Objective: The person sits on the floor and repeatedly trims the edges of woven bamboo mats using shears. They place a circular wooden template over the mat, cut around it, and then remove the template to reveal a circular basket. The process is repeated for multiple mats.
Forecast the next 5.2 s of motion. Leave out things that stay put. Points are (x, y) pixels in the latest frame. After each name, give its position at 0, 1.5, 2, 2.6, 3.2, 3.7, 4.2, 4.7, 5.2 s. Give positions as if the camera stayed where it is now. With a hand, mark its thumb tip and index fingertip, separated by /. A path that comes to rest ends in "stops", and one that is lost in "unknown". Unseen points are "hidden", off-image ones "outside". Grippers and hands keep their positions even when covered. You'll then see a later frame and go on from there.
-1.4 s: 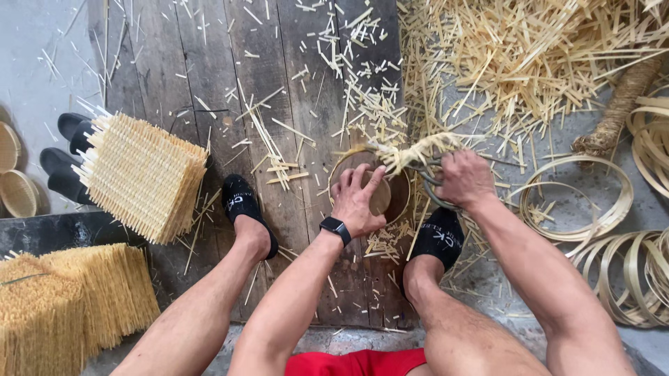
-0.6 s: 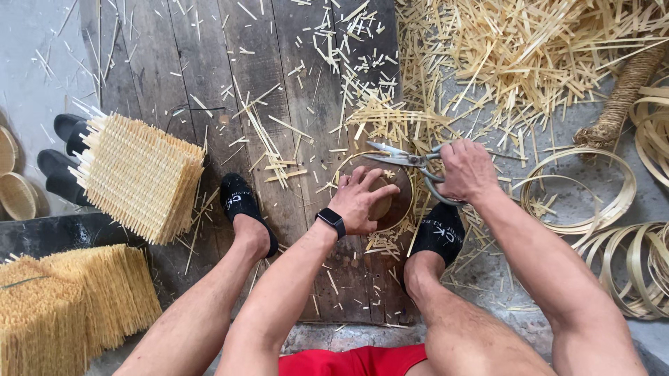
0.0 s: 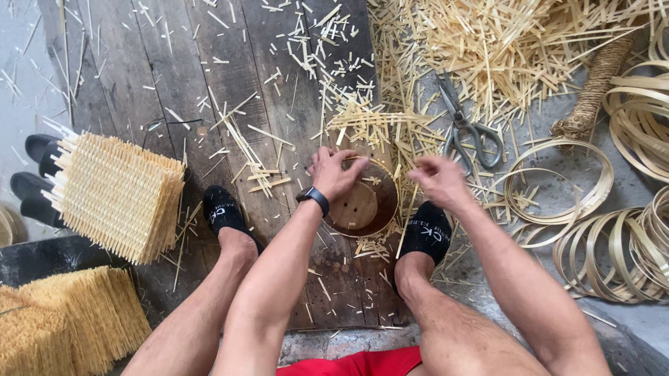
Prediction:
round wooden template: (359, 201) (332, 214) (323, 222) (352, 222) (355, 213) (311, 202) stops
round woven bamboo basket: (359, 197) (333, 215) (314, 222) (316, 233) (212, 14) hidden hidden hidden hidden
woven bamboo mat (basket body): (111, 195) (111, 195) (111, 195) (111, 195) (111, 195) (111, 195) (111, 195) (111, 195) (127, 209)
left hand: (361, 161)/(348, 157) (324, 228)/(326, 224) (311, 219)/(312, 207) (295, 210)/(298, 212) (344, 190)/(353, 200) (266, 172)/(228, 164) (404, 139)/(363, 113) (202, 201)/(158, 184) (175, 223)/(157, 217)
right hand: (412, 179)/(417, 169) (362, 222)/(363, 224) (346, 222)/(365, 188) (384, 214)/(371, 202) (388, 205)/(369, 198) (370, 206)/(363, 203) (367, 230)/(363, 231) (367, 220)/(363, 218) (368, 214)/(365, 213)

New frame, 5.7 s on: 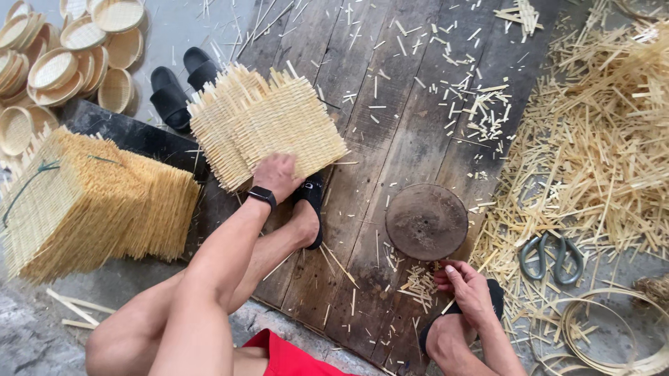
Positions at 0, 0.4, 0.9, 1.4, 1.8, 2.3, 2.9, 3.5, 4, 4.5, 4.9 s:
woven bamboo mat (basket body): (287, 127) (289, 130) (433, 220) (430, 225) (421, 230) (441, 223) stops
thin bamboo hoop: (617, 330) (617, 330) (617, 330) (617, 330) (617, 330) (627, 350) (567, 283) (468, 244) (453, 222) (434, 219) (434, 221)
left hand: (301, 183)/(293, 163) (291, 176)/(284, 145) (386, 253)/(421, 244) (389, 216)/(385, 208) (370, 214)/(363, 201) (350, 186)/(344, 175) (484, 200)/(503, 208) (424, 164)/(435, 183) (406, 162)/(405, 180) (393, 199)/(395, 185) (393, 202)/(391, 195)
right hand: (449, 267)/(442, 264) (448, 267)/(442, 263) (474, 243)/(466, 238) (460, 243)/(465, 242) (496, 264)/(504, 261) (635, 370)/(637, 368) (636, 267)/(653, 266) (552, 200)/(537, 223) (541, 210)/(518, 229) (473, 226)/(481, 223) (475, 231)/(481, 227)

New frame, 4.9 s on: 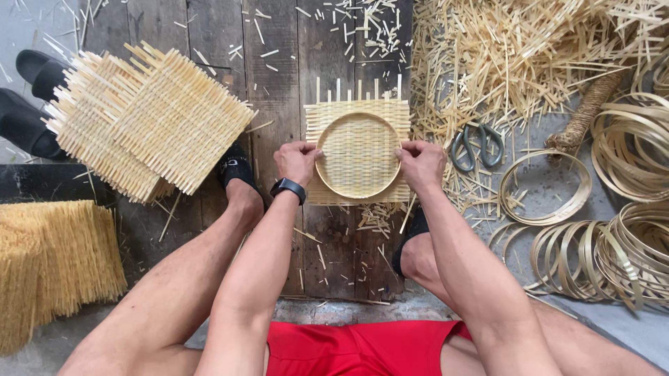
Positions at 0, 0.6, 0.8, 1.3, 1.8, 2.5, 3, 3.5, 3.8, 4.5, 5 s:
metal shears: (476, 141) (476, 141) (476, 141) (476, 141) (476, 141) (476, 141) (476, 141) (462, 147) (474, 187) (412, 156) (425, 156)
round wooden template: hidden hidden hidden hidden hidden hidden (365, 135) (358, 154) (358, 155) (368, 164) (375, 167)
woven bamboo mat (basket body): (358, 151) (358, 151) (358, 151) (358, 148) (365, 137) (363, 151) (369, 143) (365, 150) (363, 147) (376, 156) (384, 159)
left hand: (318, 151)/(315, 145) (324, 149)/(317, 141) (324, 148)/(319, 143) (322, 152)/(316, 145) (357, 126)/(358, 123) (357, 126)/(354, 129) (365, 162)/(369, 159) (386, 173)/(349, 134) (377, 176)/(358, 133) (388, 186)/(368, 144) (382, 198)/(390, 154)
right hand: (398, 150)/(403, 145) (399, 147)/(405, 142) (401, 146)/(407, 141) (395, 151)/(405, 148) (340, 204)/(341, 161) (377, 119)/(368, 124) (513, 167)/(514, 168) (455, 164)/(476, 147) (468, 218)/(466, 211) (432, 165)/(445, 163) (445, 162)/(453, 160)

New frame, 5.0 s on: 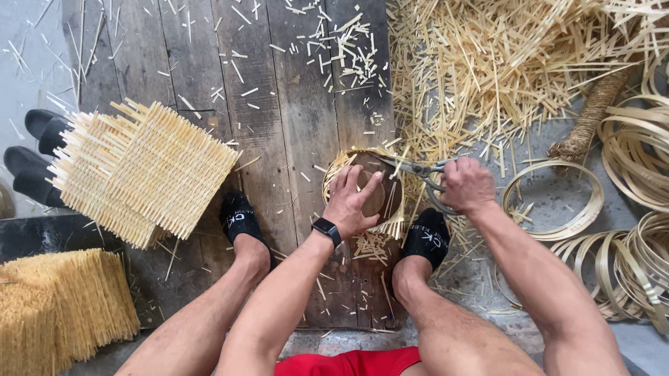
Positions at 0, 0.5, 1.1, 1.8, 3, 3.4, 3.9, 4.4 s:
left hand: (378, 219)/(382, 174) (387, 220)/(373, 168) (373, 211)/(357, 164) (364, 219)/(364, 169) (363, 223)/(382, 185) (386, 213)/(373, 170) (375, 224)/(387, 183) (386, 221)/(384, 176)
right hand: (444, 174)/(452, 171) (446, 178)/(453, 174) (438, 183)/(454, 171) (441, 173)/(448, 171) (447, 176)/(446, 175) (427, 185)/(450, 176) (430, 185)/(450, 169) (440, 183)/(446, 172)

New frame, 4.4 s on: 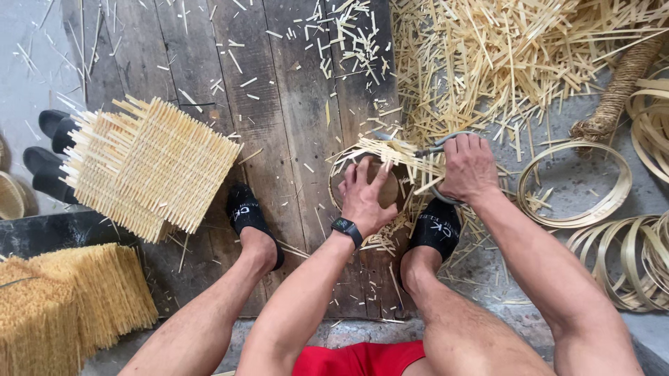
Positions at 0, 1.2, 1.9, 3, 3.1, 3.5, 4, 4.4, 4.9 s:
metal shears: (429, 153) (489, 139) stops
round wooden template: (372, 185) (377, 192) (386, 214) (377, 192) (376, 189) (376, 182) (394, 196) (387, 210) (436, 199)
woven bamboo mat (basket body): (370, 185) (376, 191) (381, 209) (377, 193) (376, 190) (375, 185) (372, 181) (367, 184) (340, 203)
left hand: (394, 209)/(391, 162) (358, 150)/(355, 150) (365, 157)/(354, 152) (354, 204)/(357, 205) (355, 202)/(358, 201) (365, 206)/(356, 196) (364, 200)/(356, 176) (346, 173)/(359, 164) (312, 198)/(313, 200)
right hand: (452, 167)/(458, 155) (443, 165)/(447, 159) (401, 176)/(405, 176) (403, 199)/(401, 204) (404, 195)/(402, 201) (403, 194)/(401, 193) (384, 191)/(403, 164) (385, 211)/(403, 173) (453, 199)/(447, 165)

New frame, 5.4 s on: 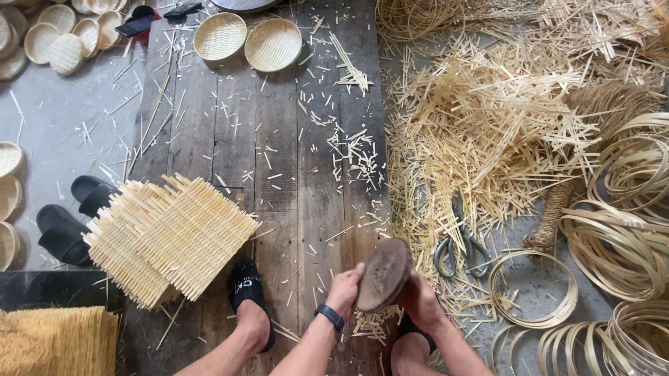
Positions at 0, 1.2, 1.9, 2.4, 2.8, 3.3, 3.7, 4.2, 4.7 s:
round wooden template: (385, 275) (348, 262) (348, 262) (348, 262) hidden hidden hidden hidden hidden
woven bamboo mat: (197, 237) (224, 221) (226, 225) (294, 215) (351, 261) (352, 264) (353, 270) stops
thin bamboo hoop: (533, 288) (533, 288) (533, 288) (533, 288) (533, 288) (533, 288) (533, 288) (530, 298) (484, 244)
left hand: (361, 263)/(370, 270) (258, 254)/(241, 233) (196, 248)/(191, 251) (242, 227)/(244, 225) (320, 262)/(304, 248) (321, 268)/(306, 255) (295, 267)/(268, 253) (287, 265)/(266, 250) (428, 274)/(436, 257)
right hand: (416, 268)/(388, 264) (395, 270)/(388, 277) (393, 272)/(388, 280) (412, 253)/(398, 255) (388, 264)/(390, 259) (391, 266)/(394, 260) (500, 323)/(515, 312) (561, 303)/(570, 304) (492, 293)/(499, 279)

